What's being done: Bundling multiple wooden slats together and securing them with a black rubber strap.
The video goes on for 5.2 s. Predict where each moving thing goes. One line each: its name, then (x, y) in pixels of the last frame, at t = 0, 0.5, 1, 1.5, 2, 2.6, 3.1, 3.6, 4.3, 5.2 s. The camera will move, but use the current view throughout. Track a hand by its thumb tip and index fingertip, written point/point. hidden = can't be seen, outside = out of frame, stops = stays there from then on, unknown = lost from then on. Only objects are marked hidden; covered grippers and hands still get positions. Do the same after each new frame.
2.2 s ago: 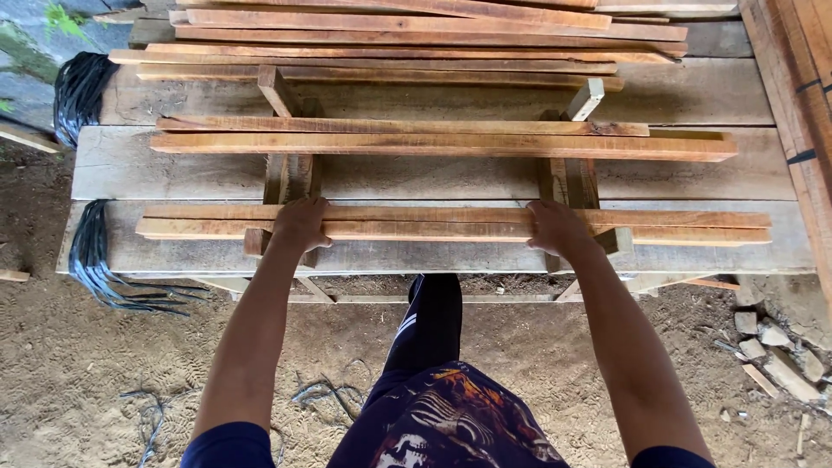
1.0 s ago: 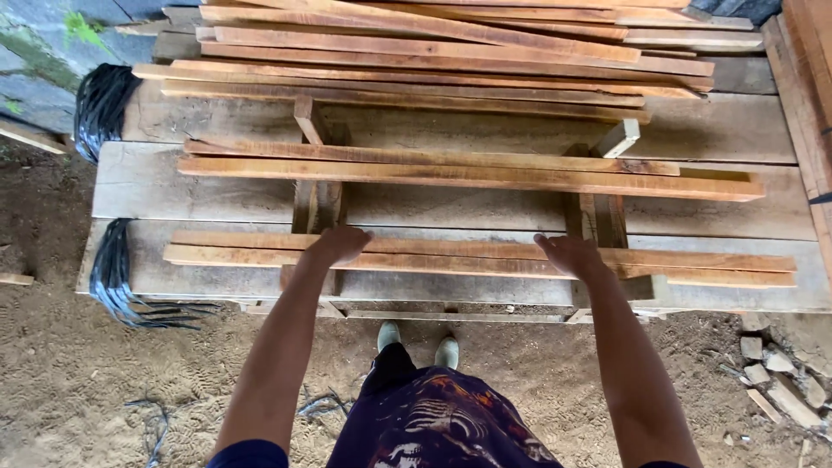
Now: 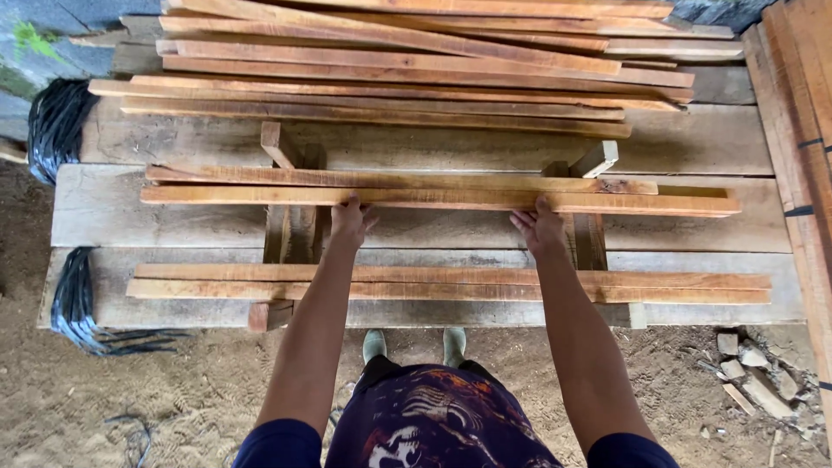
long orange-brown wooden slat: (442, 199) (447, 211) (445, 214) (448, 243) (453, 257) (466, 256) (459, 258) (455, 248) stops
stacked pair of wooden slats, top one shorter with a dark knot: (429, 181) (429, 181) (429, 181) (429, 181) (429, 181) (429, 181) (429, 181) (429, 181) (447, 183) (448, 206)
left hand: (351, 192)/(353, 200) (368, 217)/(356, 232) (356, 224)/(354, 203) (356, 251)/(357, 229) (369, 258)/(357, 253) (437, 255)/(431, 251) (357, 247)/(352, 254) (357, 238)/(352, 249) (373, 198)/(364, 179) (375, 218)/(364, 199)
right hand: (542, 195)/(543, 206) (541, 207)/(531, 219) (512, 230)/(516, 208) (520, 257)/(521, 237) (523, 254)/(528, 266) (472, 256)/(480, 259) (527, 252)/(535, 258) (529, 241)/(537, 252) (512, 201)/(525, 183) (513, 220)/(527, 202)

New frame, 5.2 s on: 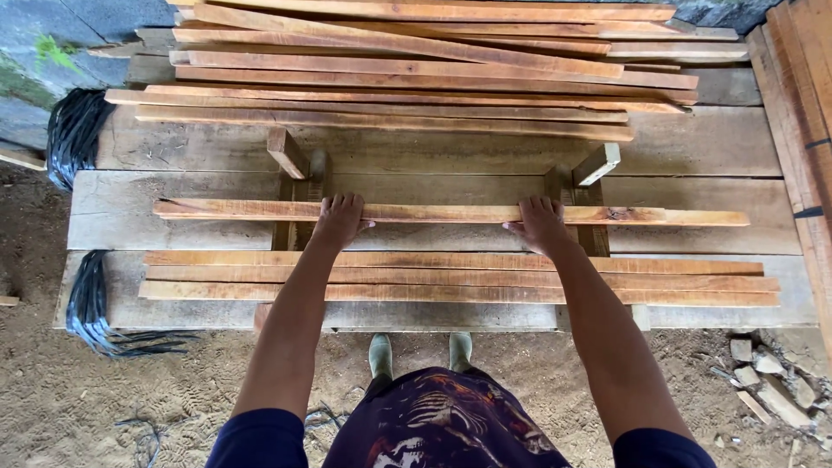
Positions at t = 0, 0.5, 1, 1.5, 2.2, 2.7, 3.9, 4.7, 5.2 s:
stacked pair of wooden slats, top one shorter with a dark knot: (439, 213) (438, 227) (444, 238) (445, 237) (431, 237) (429, 240) (419, 235) (372, 243) (357, 248)
left hand: (369, 225)/(358, 206) (378, 225)/(357, 223) (374, 230)/(362, 230) (430, 234)/(423, 233) (345, 227)/(337, 233) (344, 227)/(340, 233) (356, 228)/(348, 229) (201, 234)/(196, 226) (199, 239)/(192, 232)
right hand: (507, 226)/(521, 208) (509, 223)/(520, 227) (512, 237)/(523, 241) (459, 242)/(468, 232) (498, 237)/(508, 235) (505, 236)/(511, 234) (492, 235)/(500, 233) (275, 247)/(300, 236) (271, 250)/(299, 238)

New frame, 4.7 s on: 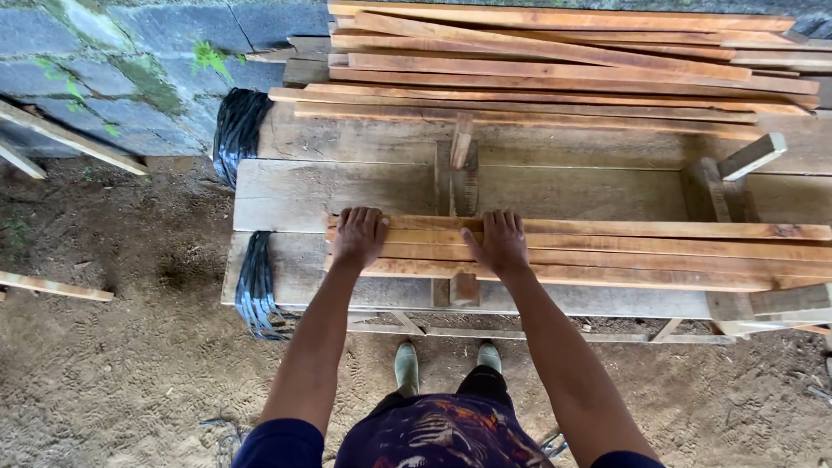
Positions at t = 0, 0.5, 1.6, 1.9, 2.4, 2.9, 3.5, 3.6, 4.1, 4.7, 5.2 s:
black rubber strap: hidden hidden hidden hidden hidden hidden (249, 290) (264, 289) (329, 226) (395, 222) (445, 224)
left hand: (387, 220)/(378, 213) (387, 224)/(378, 218) (378, 229)/(376, 209) (370, 248)/(371, 223) (268, 256)/(265, 256) (250, 262)/(242, 264) (237, 223)/(249, 228) (242, 218)/(256, 221) (329, 232)/(333, 230) (315, 202)/(320, 191) (441, 218)/(447, 213)
right hand: (464, 233)/(487, 223) (462, 236)/(487, 225) (410, 243)/(444, 209) (411, 243)/(441, 208) (413, 240)/(441, 210) (415, 239)/(442, 209) (418, 241)/(445, 211) (415, 245)/(433, 214) (338, 259)/(340, 245) (448, 241)/(454, 248) (578, 241)/(583, 234)

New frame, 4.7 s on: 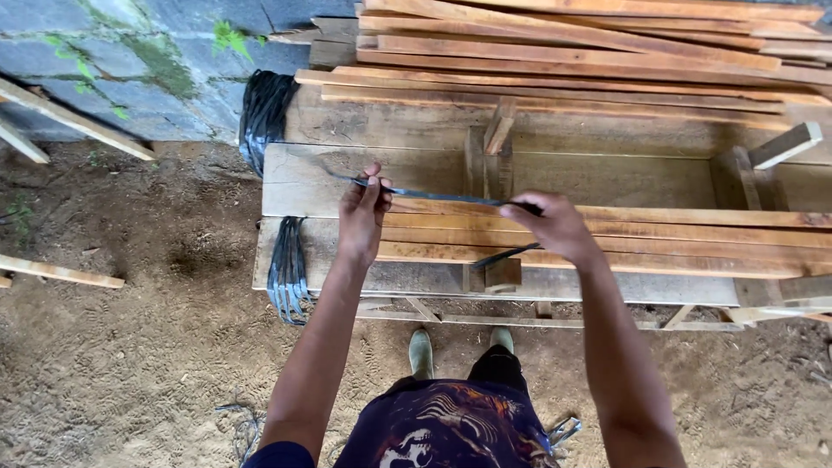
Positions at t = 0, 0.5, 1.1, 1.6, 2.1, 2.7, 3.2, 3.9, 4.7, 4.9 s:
black rubber strap: (455, 199) (492, 205) (580, 184) (594, 209) (513, 193) (523, 185) (519, 183) (585, 212) (570, 237) (573, 239)
left hand: (375, 179)/(379, 168) (489, 199)/(494, 195) (575, 183)/(576, 190) (600, 248)/(603, 247) (550, 278)/(539, 273) (547, 249)/(535, 245) (533, 245)/(522, 244) (523, 288)/(520, 267) (540, 293)/(558, 277) (539, 296)/(557, 280)
right hand: (508, 219)/(513, 225) (624, 223)/(627, 217) (587, 188)/(583, 179) (565, 192)/(566, 188) (545, 198)/(541, 200) (540, 180)/(539, 191) (533, 191)/(533, 201) (535, 195)/(540, 196) (580, 256)/(567, 256) (597, 256)/(575, 244)

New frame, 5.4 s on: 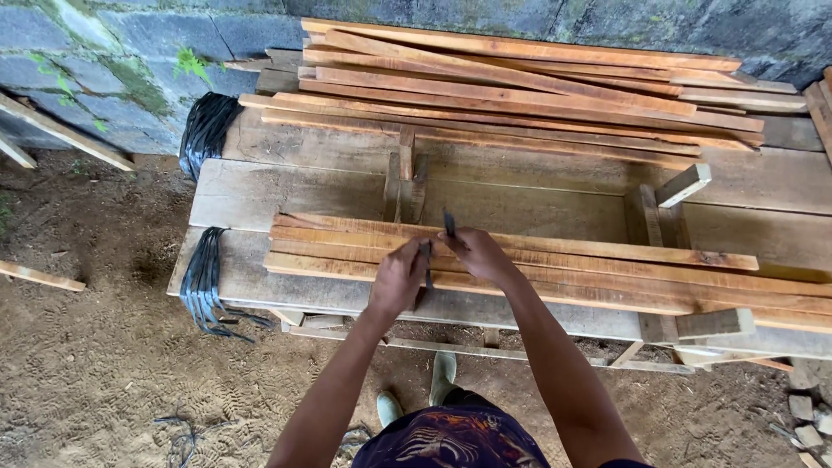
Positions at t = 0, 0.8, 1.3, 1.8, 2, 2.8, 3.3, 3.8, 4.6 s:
black rubber strap: (430, 254) (434, 237) (441, 239) (442, 233) (445, 232) (451, 237) (436, 243) (437, 239) (441, 231)
left hand: (427, 255)/(435, 243) (434, 217)/(445, 203) (442, 217)/(442, 217) (448, 222)/(442, 224) (449, 228)/(444, 228) (455, 231)/(450, 249) (443, 222)/(446, 246) (435, 214)/(443, 219) (442, 213)/(440, 219)
right hand: (448, 239)/(445, 246) (439, 219)/(435, 227) (445, 226)/(443, 227) (452, 217)/(449, 213) (454, 223)/(451, 221) (461, 211)/(462, 223) (459, 236)/(454, 232) (452, 231)/(442, 224) (458, 225)/(451, 216)

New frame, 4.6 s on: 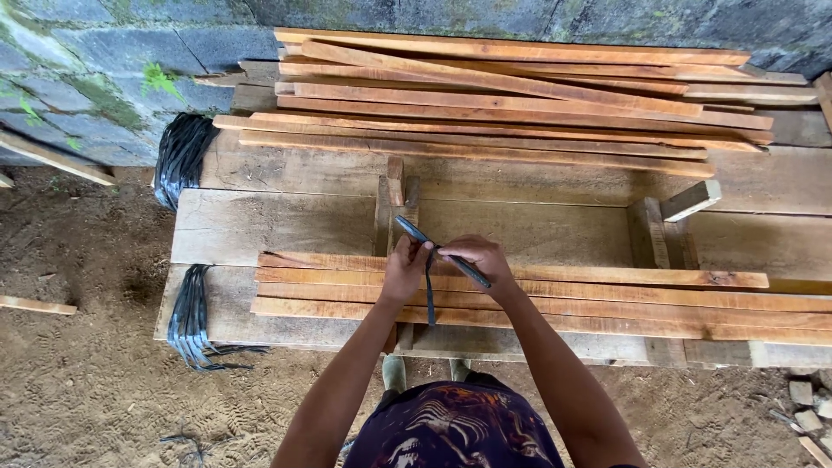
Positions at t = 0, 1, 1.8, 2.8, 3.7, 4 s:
left hand: (429, 244)/(428, 249) (406, 233)/(404, 239) (419, 244)/(408, 231) (391, 234)/(399, 242) (400, 227)/(403, 249) (398, 230)/(401, 249)
right hand: (448, 258)/(439, 250) (431, 245)/(434, 241) (440, 210)/(450, 211) (438, 239)/(441, 238) (429, 204)/(422, 216) (422, 242)/(422, 241)

